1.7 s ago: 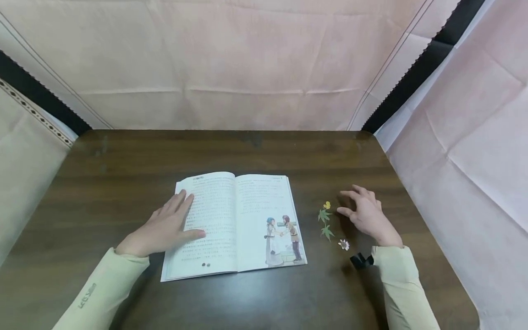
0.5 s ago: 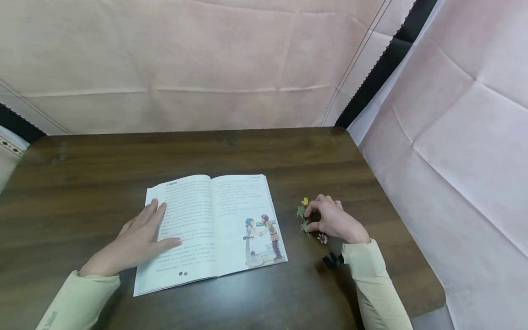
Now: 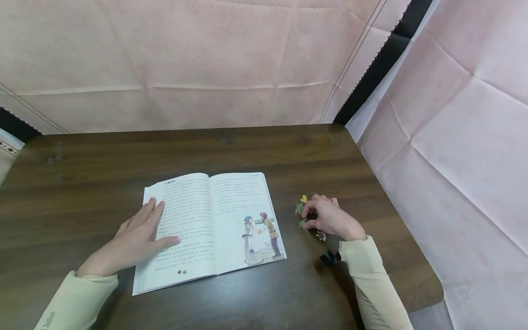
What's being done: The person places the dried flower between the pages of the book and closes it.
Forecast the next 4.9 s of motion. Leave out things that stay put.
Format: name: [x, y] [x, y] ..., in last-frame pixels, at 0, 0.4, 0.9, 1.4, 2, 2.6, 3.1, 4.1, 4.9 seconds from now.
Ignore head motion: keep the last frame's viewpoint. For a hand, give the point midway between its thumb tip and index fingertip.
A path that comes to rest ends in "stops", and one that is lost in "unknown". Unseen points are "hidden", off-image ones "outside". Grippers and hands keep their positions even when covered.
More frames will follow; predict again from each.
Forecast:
thin dried flower stem: hidden hidden hidden hidden [309, 208] [287, 209] [252, 208] stops
right hand: [301, 224] [301, 224] [302, 206] [301, 215] [304, 210] [287, 194] [250, 199] [259, 195] [301, 185]

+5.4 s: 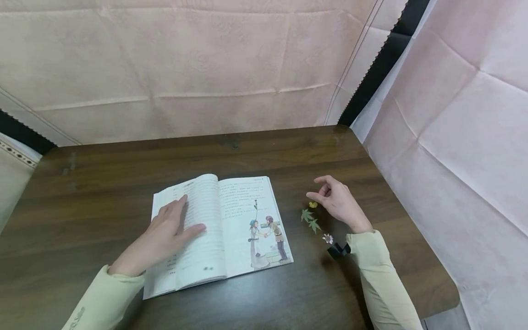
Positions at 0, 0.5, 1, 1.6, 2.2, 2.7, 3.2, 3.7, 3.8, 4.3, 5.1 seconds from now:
left hand: [193, 210] [181, 200] [189, 212] [183, 218] [184, 219] unknown
right hand: [310, 189] [311, 190] [312, 196] [300, 215] stops

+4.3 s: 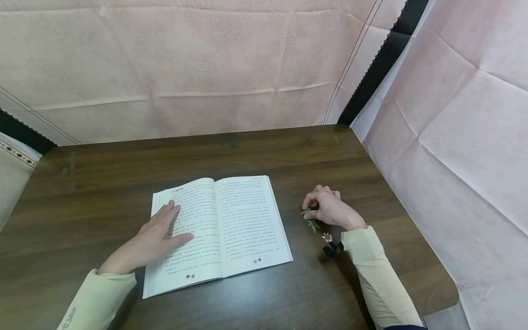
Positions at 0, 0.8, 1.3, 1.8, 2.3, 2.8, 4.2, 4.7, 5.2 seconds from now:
green pressed maple leaf: [305, 214] [304, 215] [285, 212] [261, 214] stops
right hand: [302, 215] [301, 213] [285, 209] [265, 214] [261, 218] [261, 215] [277, 207] [280, 206] [286, 202]

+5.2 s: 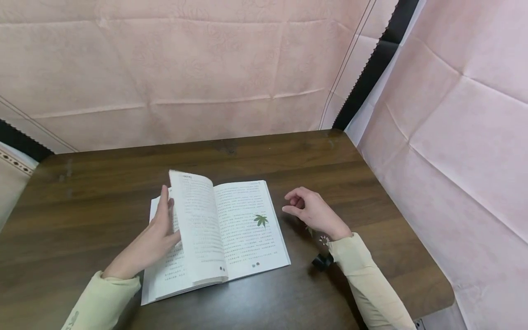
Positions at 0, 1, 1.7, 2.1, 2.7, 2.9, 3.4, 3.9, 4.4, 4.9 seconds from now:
green pressed maple leaf: [311, 228] [311, 228] [311, 228] [311, 228] [306, 221] [299, 216] [275, 223] [261, 225] [255, 221] [254, 221]
left hand: [175, 207] [182, 216] [180, 219] stops
right hand: [283, 205] [314, 207] [308, 224] [308, 224] [308, 219] [303, 216] [280, 223] [268, 224] [260, 222] [259, 221]

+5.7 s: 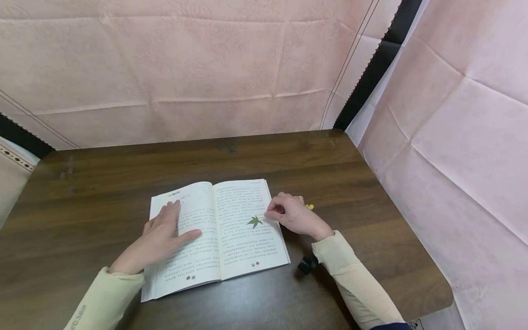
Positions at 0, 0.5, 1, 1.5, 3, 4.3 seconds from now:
left hand: [187, 215] [190, 217] [190, 217] [190, 217] [179, 202] [185, 218]
right hand: [265, 216] [295, 203] [310, 202] [310, 202] [313, 201] [307, 210]

